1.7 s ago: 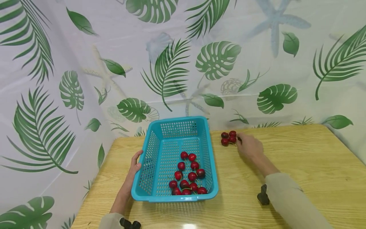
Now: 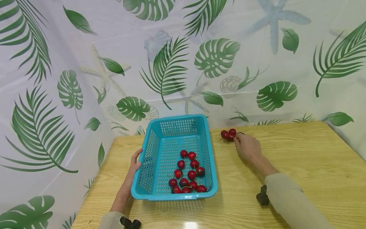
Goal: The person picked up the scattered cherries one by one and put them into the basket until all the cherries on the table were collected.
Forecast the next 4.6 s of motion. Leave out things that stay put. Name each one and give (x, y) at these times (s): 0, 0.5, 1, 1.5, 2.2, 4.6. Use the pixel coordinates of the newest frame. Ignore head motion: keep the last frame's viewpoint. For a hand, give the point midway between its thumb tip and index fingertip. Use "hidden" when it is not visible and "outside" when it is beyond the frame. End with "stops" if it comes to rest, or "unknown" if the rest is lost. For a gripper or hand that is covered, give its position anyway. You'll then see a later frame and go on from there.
red cherry: (226, 135) (215, 130) (199, 129) (179, 146) (169, 165) (175, 173)
right hand: (236, 138) (228, 133) (214, 132) (196, 145) (187, 160) (188, 168)

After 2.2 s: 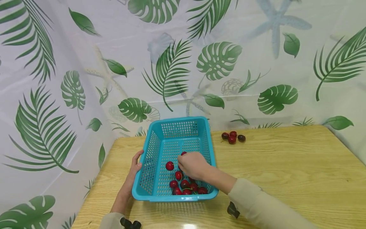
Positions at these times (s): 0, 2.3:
red cherry: (170, 166) (175, 175)
right hand: (188, 161) (189, 170)

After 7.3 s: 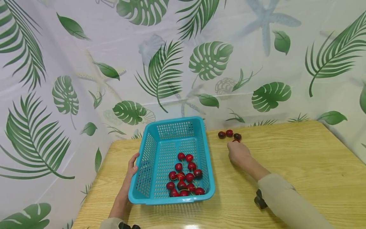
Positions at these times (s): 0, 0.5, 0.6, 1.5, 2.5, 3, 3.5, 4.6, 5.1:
red cherry: (236, 141) (228, 139) (225, 138) (201, 131) (163, 164) (164, 171) (164, 181) stops
right hand: (234, 148) (231, 144) (230, 143) (210, 140) (177, 166) (177, 170) (177, 174) (176, 161) (196, 144)

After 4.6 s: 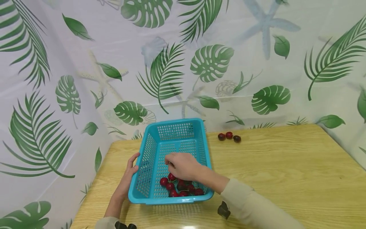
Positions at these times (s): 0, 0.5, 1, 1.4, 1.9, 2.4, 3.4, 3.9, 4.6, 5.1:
right hand: (176, 161) (196, 145) (229, 140) (246, 139) (246, 138) (243, 136) (243, 142) (235, 136) (236, 141) (239, 141)

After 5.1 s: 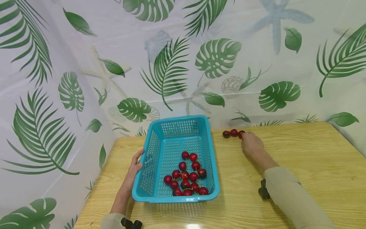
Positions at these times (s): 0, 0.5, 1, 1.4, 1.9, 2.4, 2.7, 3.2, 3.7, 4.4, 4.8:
dark red cherry: (241, 134) (247, 135) (247, 133) (235, 124) (203, 128) (167, 163) (163, 174) (166, 182) (166, 185) (164, 193) (164, 193)
right hand: (245, 139) (250, 140) (252, 140) (240, 131) (212, 135) (184, 163) (179, 172) (182, 176) (180, 177) (181, 175) (181, 170)

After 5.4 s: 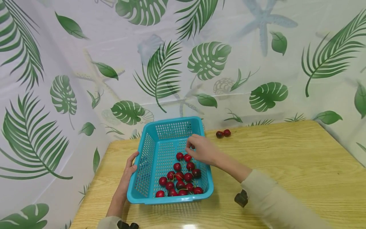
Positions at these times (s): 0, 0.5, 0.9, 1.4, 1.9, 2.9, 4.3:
red cherry: (227, 133) (227, 133) (227, 133) (227, 133) (227, 133) (232, 138) (216, 124)
right hand: (193, 147) (218, 134) (231, 133) (236, 132) (233, 131) (239, 139) (226, 131)

